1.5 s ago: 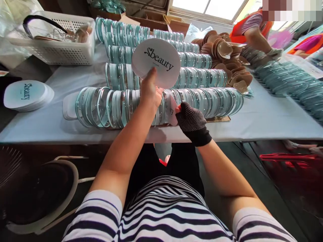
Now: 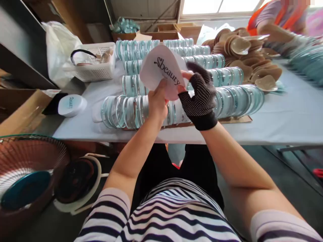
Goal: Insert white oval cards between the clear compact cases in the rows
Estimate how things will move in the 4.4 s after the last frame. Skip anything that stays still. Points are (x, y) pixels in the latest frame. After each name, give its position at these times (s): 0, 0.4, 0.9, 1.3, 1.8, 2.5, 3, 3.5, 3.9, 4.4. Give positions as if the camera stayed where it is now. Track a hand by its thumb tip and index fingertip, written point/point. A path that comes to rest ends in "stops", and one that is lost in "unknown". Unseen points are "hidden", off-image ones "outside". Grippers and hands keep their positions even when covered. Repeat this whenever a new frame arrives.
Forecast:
stack of white oval cards: (161, 71) (148, 69) (149, 69) (149, 69) (148, 67) (131, 70) (135, 73) (139, 70) (139, 68) (131, 71)
white oval card: (178, 75) (176, 126) (166, 112) hidden hidden hidden hidden hidden hidden hidden
white oval card: hidden hidden hidden hidden hidden (170, 85) (150, 108) (149, 108) hidden hidden
left hand: (163, 80)/(163, 76) (146, 73)/(141, 68) (142, 71)/(144, 69) (144, 73)/(144, 69) (148, 75)/(143, 68) (133, 77)/(133, 69) (129, 78)/(130, 75) (129, 71)/(136, 68) (135, 71)/(137, 66) (126, 75)/(133, 71)
right hand: (179, 83)/(179, 70) (185, 134)/(184, 119) (170, 113)/(172, 110) (165, 123)/(165, 123) (175, 85)/(179, 70) (179, 89)/(182, 73) (153, 114)/(154, 100) (151, 109)/(152, 101) (149, 117)/(150, 117) (138, 118)/(142, 119)

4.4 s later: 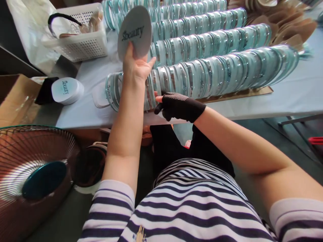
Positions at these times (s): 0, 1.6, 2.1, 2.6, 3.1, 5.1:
stack of white oval cards: (135, 35) (95, 95) (117, 86) (126, 82) (166, 83) (148, 35)
row of clear compact cases: (197, 79) (200, 88) (217, 79) (231, 75) (222, 76) (222, 76)
left hand: (129, 43)/(137, 36) (93, 96)/(99, 91) (113, 88)/(116, 83) (125, 85)/(125, 80) (169, 84)/(156, 80) (140, 34)/(143, 35)

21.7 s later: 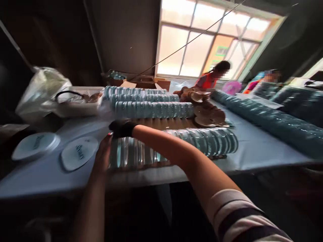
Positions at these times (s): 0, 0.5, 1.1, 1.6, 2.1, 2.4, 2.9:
row of clear compact cases: (169, 147) (181, 144) (187, 142) (176, 144) (174, 144) (175, 143) (183, 143)
left hand: (112, 139)/(112, 133) (112, 138)/(114, 131) (129, 142)/(131, 134) (127, 143)/(129, 135) (126, 143)/(127, 134) stops
right hand: (114, 132)/(117, 131) (114, 164)/(115, 162) (136, 128)/(134, 126) unknown

